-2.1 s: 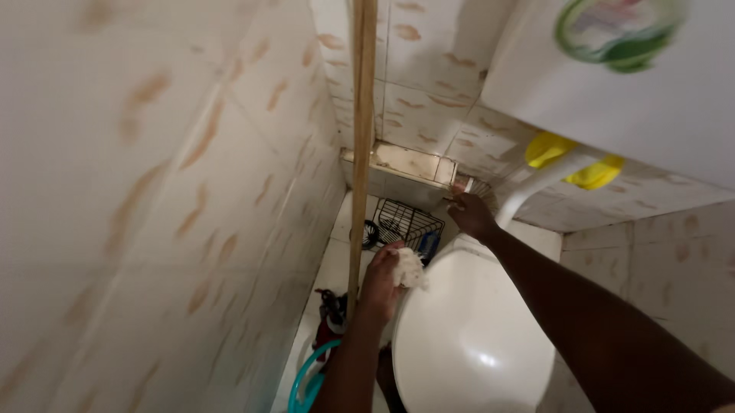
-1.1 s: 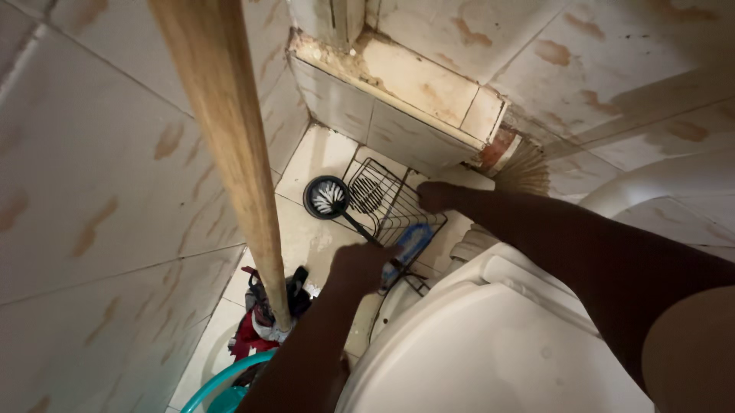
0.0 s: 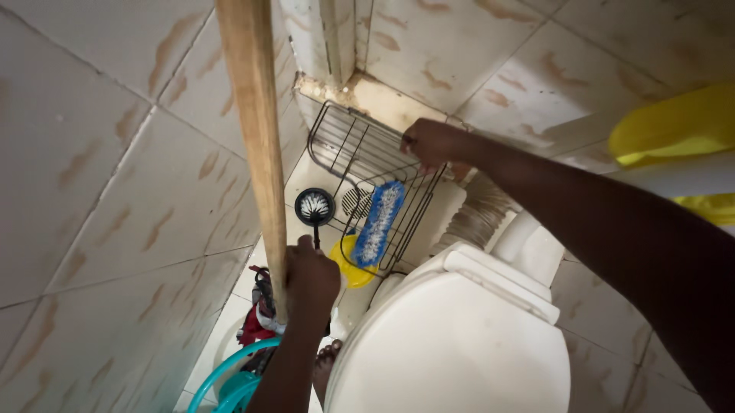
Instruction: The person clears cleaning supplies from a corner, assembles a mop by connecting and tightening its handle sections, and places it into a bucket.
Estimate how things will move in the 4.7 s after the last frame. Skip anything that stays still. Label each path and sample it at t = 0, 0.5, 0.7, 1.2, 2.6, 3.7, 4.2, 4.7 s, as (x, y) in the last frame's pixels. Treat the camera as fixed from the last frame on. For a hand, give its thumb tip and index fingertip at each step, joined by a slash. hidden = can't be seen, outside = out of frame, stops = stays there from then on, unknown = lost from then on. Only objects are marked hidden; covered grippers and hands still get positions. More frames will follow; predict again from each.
black wire rack: (377, 184) (407, 157) (413, 164) (399, 155) (431, 163) (464, 165) stops
blue scrub brush: (378, 224) (426, 186) (436, 190) (420, 168) (467, 144) (496, 166) stops
yellow round dish: (354, 262) (397, 223) (413, 232) (403, 214) (466, 209) (477, 212) (477, 219) (477, 219)
white rag: hidden (392, 261) (398, 250) (375, 234) (432, 252) (419, 256) (458, 188) (469, 140)
left hand: (323, 267)/(315, 268) (379, 240)/(385, 239) (399, 221)/(387, 212) (386, 207)/(388, 213) (457, 223)/(437, 227) (462, 221)/(449, 190) (465, 143)/(474, 159) (470, 190)/(470, 183)
right hand: (413, 149)/(404, 154) (435, 125)/(432, 132) (439, 133)/(434, 140) (427, 122)/(433, 122) (471, 228)/(453, 183) (501, 228)/(506, 222) (489, 203)/(494, 165) (523, 158)/(545, 112)

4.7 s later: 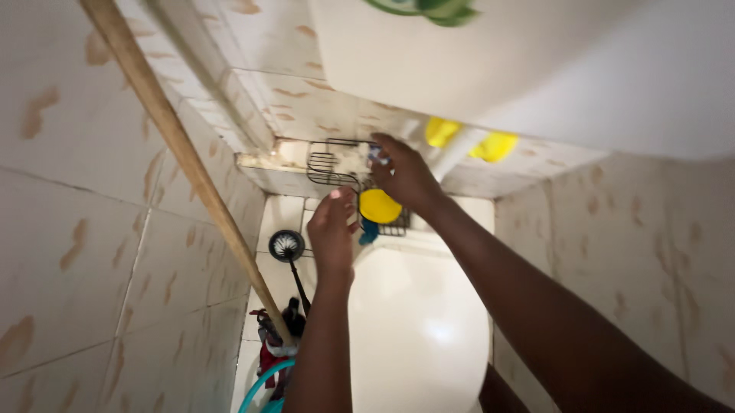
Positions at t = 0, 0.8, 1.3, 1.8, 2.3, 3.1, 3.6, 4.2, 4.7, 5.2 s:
black toilet brush with holder: (287, 249) (287, 249) (287, 249) (287, 249) (285, 243) (278, 232) stops
teal mop wringer insert: (268, 392) (268, 392) (268, 392) (268, 392) (268, 392) (268, 392) (268, 392) outside outside outside
left hand: (337, 192)/(348, 188) outside outside outside/(214, 397) (238, 350)/(248, 340) (248, 310)/(262, 304) (215, 341)/(207, 318) outside outside outside
right hand: (373, 164)/(375, 134) outside outside (282, 326)/(298, 288) (298, 290)/(319, 266) (253, 194)/(263, 181) (249, 229)/(228, 257) outside/(302, 382) outside/(344, 378) outside

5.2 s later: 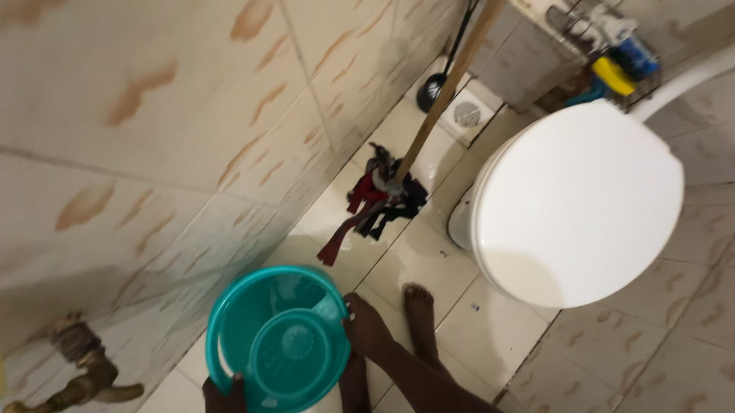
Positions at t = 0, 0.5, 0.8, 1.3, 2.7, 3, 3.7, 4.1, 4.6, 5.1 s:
wooden-handled rag mop: (447, 92) (447, 92) (447, 92) (447, 92) outside outside hidden hidden hidden outside
left hand: (239, 364)/(226, 358) (235, 367)/(224, 349) (228, 357)/(218, 338) (292, 273)/(281, 253) unknown
right hand: (340, 319)/(342, 303) (343, 318)/(342, 302) (347, 319)/(343, 310) (465, 85)/(483, 85) outside outside unknown

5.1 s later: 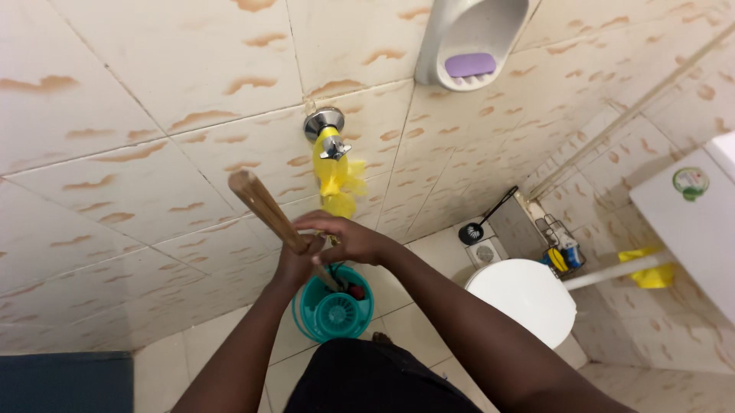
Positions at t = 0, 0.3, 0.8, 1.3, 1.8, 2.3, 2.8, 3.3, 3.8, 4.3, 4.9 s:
wooden-handled rag mop: (301, 245) (319, 220) (310, 210) (326, 224) (285, 238) (216, 266) (261, 269) (292, 257) (342, 234) (386, 299) (387, 320)
teal mop wringer insert: (336, 307) (336, 307) (336, 307) (336, 307) (265, 344) (261, 343) (255, 356) (275, 373) stops
teal plastic bucket: (334, 304) (334, 304) (334, 304) (334, 304) (271, 338) (265, 346) (257, 352) (277, 376) stops
left hand: (323, 232)/(321, 247) (331, 225)/(321, 205) (320, 228)/(322, 207) (335, 229)/(343, 222) (285, 252)/(289, 239) (246, 279)/(248, 258) (269, 278)/(271, 265) (306, 277)/(307, 259) (351, 269)/(353, 251) (374, 341)/(382, 303) (373, 352)/(371, 343)
right hand: (312, 254)/(294, 222) (280, 232)/(295, 228) (246, 205)/(273, 221) (262, 216)/(286, 233) (214, 233)/(232, 253) (123, 289)/(153, 292) (192, 296)/(225, 307) (241, 280)/(265, 292) (303, 253)/(317, 276) (399, 273)/(409, 297) (393, 323)/(407, 349)

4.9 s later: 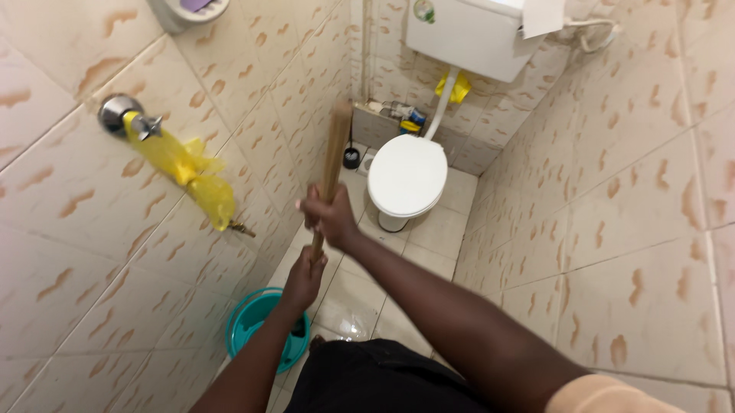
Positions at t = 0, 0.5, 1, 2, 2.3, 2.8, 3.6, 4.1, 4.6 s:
wooden-handled rag mop: (319, 235) (316, 209) (373, 167) (398, 175) (386, 211) (381, 153) (426, 246) (522, 307) (465, 197)
left hand: (323, 258)/(319, 255) (319, 244)/(313, 245) (343, 223)/(336, 222) (396, 186)/(389, 173) (396, 216)/(393, 218) (383, 170)/(376, 175) (441, 262)/(440, 258) (517, 324)/(513, 321) (456, 206)/(461, 205)
right hand: (300, 204)/(321, 212) (296, 155)/(326, 160) (435, 11)/(457, 52) (407, 142)/(412, 151) (390, 196)/(398, 207) (380, 140)/(388, 150) (431, 233)/(442, 247) (538, 293)/(543, 312) (463, 195)/(466, 202)

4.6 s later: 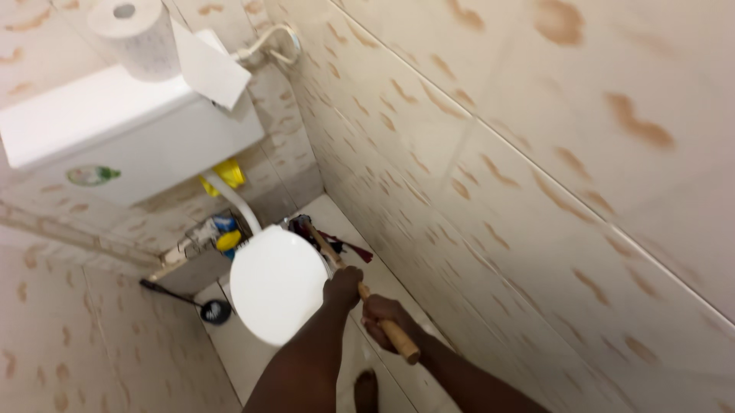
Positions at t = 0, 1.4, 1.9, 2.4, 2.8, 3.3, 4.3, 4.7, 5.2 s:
wooden-handled rag mop: (362, 290) (372, 189) (354, 200) (381, 194) (353, 190) (380, 183) (438, 282) (510, 361) outside
left hand: (360, 289)/(360, 281) (379, 193)/(370, 201) (369, 212)/(362, 213) (392, 202)/(382, 209) (368, 197)/(361, 207) (392, 184)/(385, 187) (440, 280)/(433, 283) (511, 360)/(504, 349) (403, 388)/(405, 396)
right hand: (367, 317)/(378, 321) (380, 178)/(390, 184) (357, 194)/(371, 199) (387, 179)/(395, 186) (352, 174)/(362, 181) (372, 167)/(390, 171) (444, 278)/(463, 294) (519, 353)/(544, 375) outside

